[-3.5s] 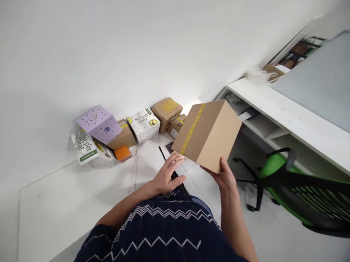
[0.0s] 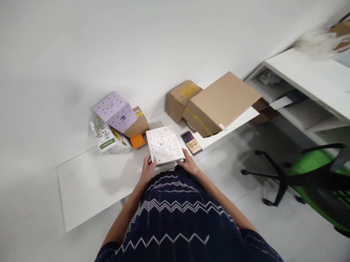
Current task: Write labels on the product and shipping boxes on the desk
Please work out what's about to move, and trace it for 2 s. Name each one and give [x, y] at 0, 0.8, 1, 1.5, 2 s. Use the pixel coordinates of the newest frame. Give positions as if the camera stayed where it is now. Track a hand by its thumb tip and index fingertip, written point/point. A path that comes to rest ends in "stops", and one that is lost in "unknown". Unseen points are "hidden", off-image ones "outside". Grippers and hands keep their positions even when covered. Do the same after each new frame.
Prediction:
black marker pen: hidden hidden [179, 141] [179, 142] [185, 146]
left hand: [156, 161]/[152, 157] [159, 161]/[151, 155] [156, 158]/[150, 153] [153, 147]/[153, 146] [156, 157]/[151, 151]
right hand: [178, 162]/[178, 150] [179, 148]/[179, 145] stops

